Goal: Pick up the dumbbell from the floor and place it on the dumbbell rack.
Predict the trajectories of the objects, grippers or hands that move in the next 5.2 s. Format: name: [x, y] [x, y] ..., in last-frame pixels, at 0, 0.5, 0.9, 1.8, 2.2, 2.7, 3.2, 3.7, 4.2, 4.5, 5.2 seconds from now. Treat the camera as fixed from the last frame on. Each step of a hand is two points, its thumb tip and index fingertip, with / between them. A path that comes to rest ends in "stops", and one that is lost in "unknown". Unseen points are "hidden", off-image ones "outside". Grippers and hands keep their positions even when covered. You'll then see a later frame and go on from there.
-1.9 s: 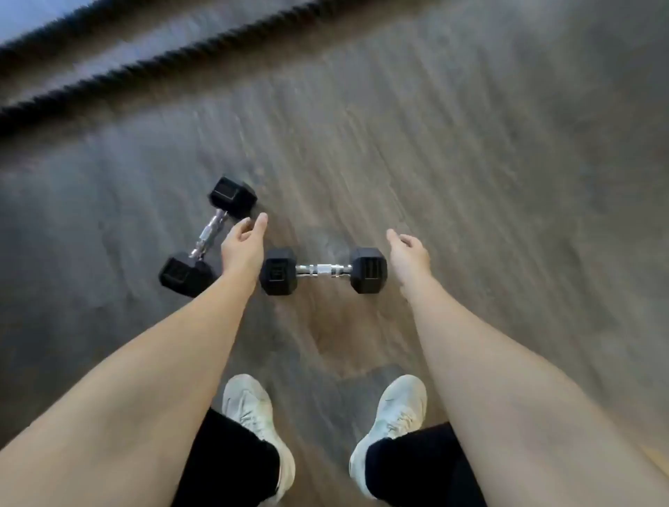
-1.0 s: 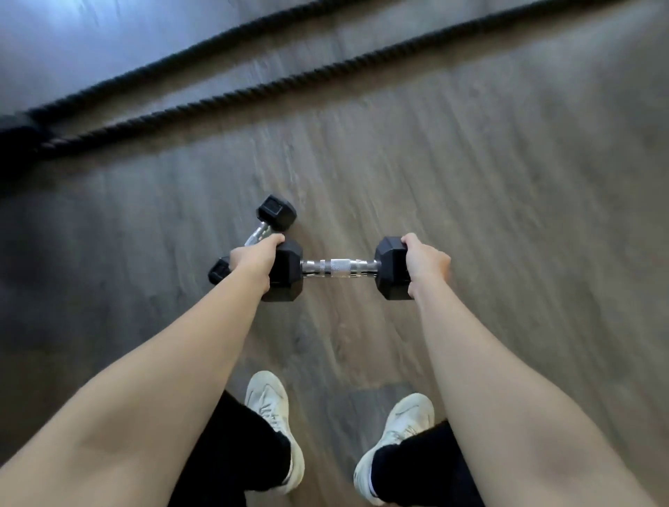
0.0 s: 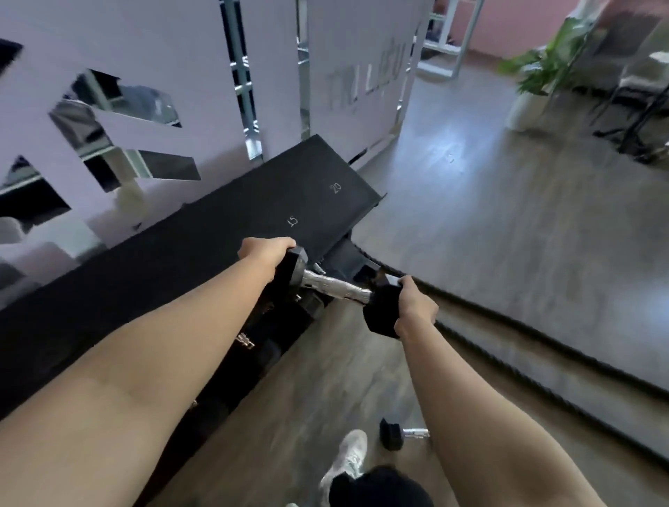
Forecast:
black hex dumbbell with chrome handle: [337, 287] [230, 244] [231, 244] [241, 256] stops
black hex dumbbell with chrome handle: [415, 434] [415, 434] [415, 434] [415, 434] [415, 434] [415, 434] [415, 434] [415, 434] [415, 434] [413, 430] [437, 290]
left hand: [297, 239]/[274, 246] [184, 206]/[159, 220] [200, 215]/[181, 226] [214, 222]/[200, 229] [234, 211]/[227, 216] [367, 172]/[358, 170] [467, 257]/[457, 243] [459, 345]/[442, 336] [402, 402]/[383, 400] [400, 411]/[386, 422] [410, 255]/[388, 267]
right hand: [400, 272]/[404, 293] [277, 223]/[282, 239] [271, 232]/[275, 241] [281, 254]/[285, 266] [298, 216]/[299, 225] [404, 176]/[411, 175] [510, 277]/[533, 264] [521, 366]/[528, 362] [446, 403]/[450, 412] [434, 412]/[439, 421] [480, 270]/[481, 287]

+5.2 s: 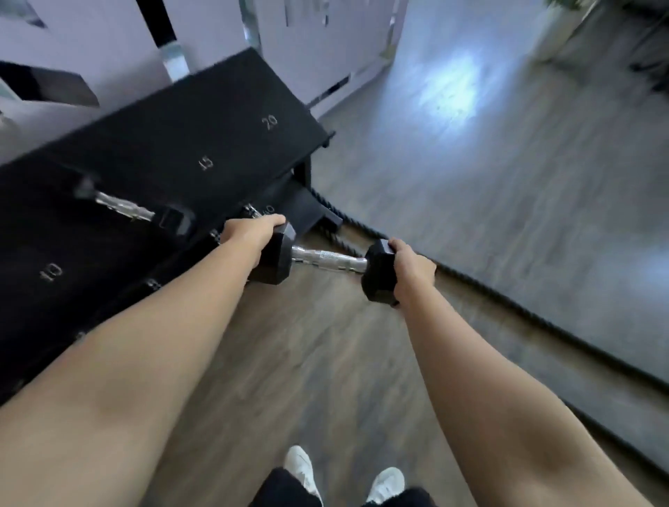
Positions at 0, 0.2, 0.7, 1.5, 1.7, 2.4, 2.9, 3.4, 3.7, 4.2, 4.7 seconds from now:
black hex dumbbell with chrome handle: [328, 260] [290, 183] [205, 109] [198, 151] [206, 152] [207, 149] [207, 149] [207, 149] hidden hidden hidden
left hand: [288, 213]/[265, 227] [234, 107]/[203, 132] [154, 37]/[137, 64] [175, 102]/[157, 109] [182, 110]/[169, 117] [159, 5]/[140, 5] outside outside outside unknown
right hand: [387, 237]/[392, 258] [357, 155]/[369, 186] [255, 80]/[272, 115] [230, 142]/[237, 166] [234, 143]/[237, 157] [199, 4]/outside outside outside outside outside outside

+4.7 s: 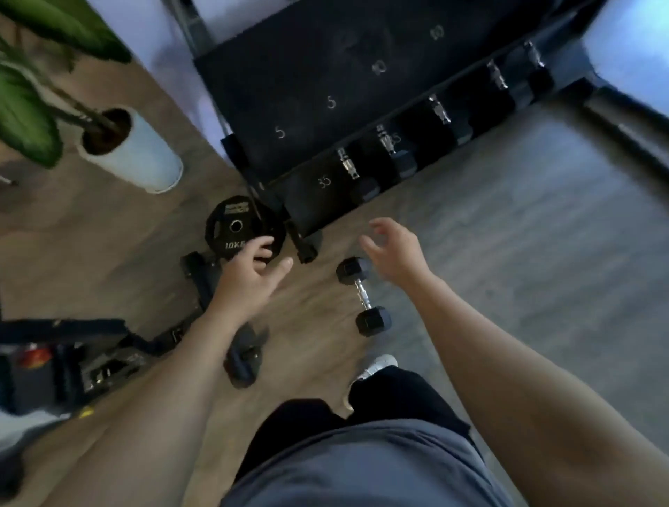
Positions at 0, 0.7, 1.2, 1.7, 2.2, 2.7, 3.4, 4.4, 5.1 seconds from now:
large black hex dumbbell: [363, 296] [363, 296] [363, 296] [364, 296] [364, 298] [363, 296] [362, 295] [325, 206] [321, 194]
left hand: [290, 257]/[277, 238] [387, 199]/[398, 177] [380, 252]/[376, 233] [372, 262]/[367, 250] [368, 264]/[360, 263] [365, 266]/[360, 267] [362, 265]/[356, 268] [320, 172]/[316, 176] [316, 154]/[300, 151]
right hand: [363, 237]/[369, 226] [426, 253]/[459, 265] [397, 303]/[409, 318] [387, 314]/[390, 321] [387, 314]/[385, 321] [386, 314]/[382, 319] [385, 315]/[384, 321] [354, 221]/[348, 227] [348, 208]/[351, 217]

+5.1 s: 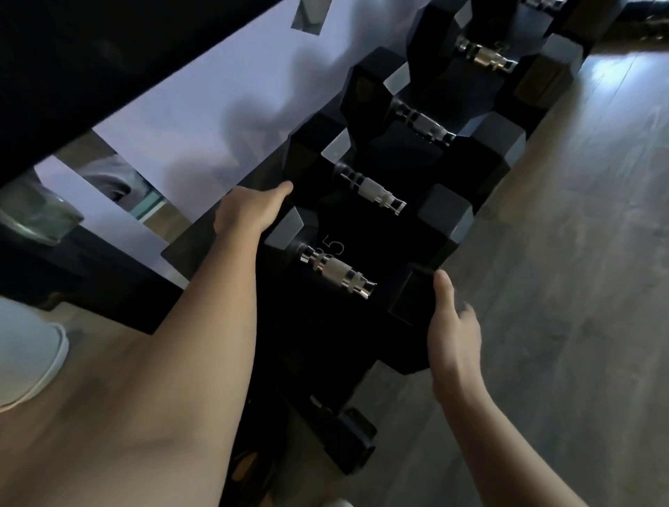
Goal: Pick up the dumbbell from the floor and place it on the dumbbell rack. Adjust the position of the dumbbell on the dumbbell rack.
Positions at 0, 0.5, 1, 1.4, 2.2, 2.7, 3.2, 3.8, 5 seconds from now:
large black hex dumbbell: [337, 271] [320, 254] [296, 253] [289, 257] [298, 258] [296, 264] [293, 265] hidden hidden
left hand: [289, 179]/[250, 197] [308, 217]/[267, 208] [290, 200]/[243, 182] [288, 207]/[241, 177] [280, 216]/[236, 197] [280, 227]/[227, 190] [277, 226]/[228, 189] [300, 215]/[264, 200] unknown
right hand: [443, 267]/[440, 298] [437, 276]/[436, 265] [403, 276]/[408, 264] [391, 288]/[401, 274] [357, 268]/[368, 259] [356, 265]/[362, 257] [357, 265]/[363, 258] [390, 251]/[394, 247] unknown

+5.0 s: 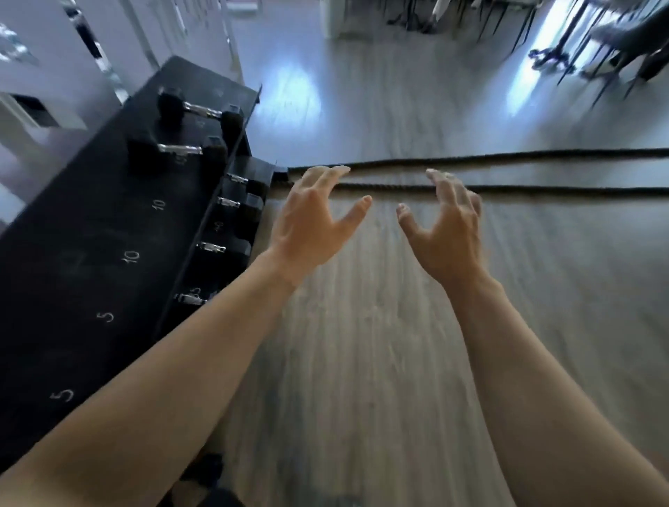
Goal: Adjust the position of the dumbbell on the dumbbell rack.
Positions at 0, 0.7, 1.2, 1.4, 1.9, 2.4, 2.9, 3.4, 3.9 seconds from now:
black hex dumbbell with chrome handle: [178, 149] [178, 149] [178, 149] [178, 149] [178, 149] [179, 151] [180, 151] [183, 152] [197, 157]
left hand: [369, 195]/[345, 167] [81, 8]/outside [75, 6]/[41, 3] [91, 22]/[61, 24] [151, 124]/[123, 132] [157, 128]/[127, 127] [158, 128]/[128, 126] [158, 123]/[130, 125] [185, 92]/[160, 89]
right hand: [403, 206]/[432, 173] outside outside [144, 24]/[142, 6] [190, 126]/[190, 124] [200, 144]/[202, 148] [200, 142]/[202, 148] [200, 138]/[203, 146] [219, 107]/[220, 111]

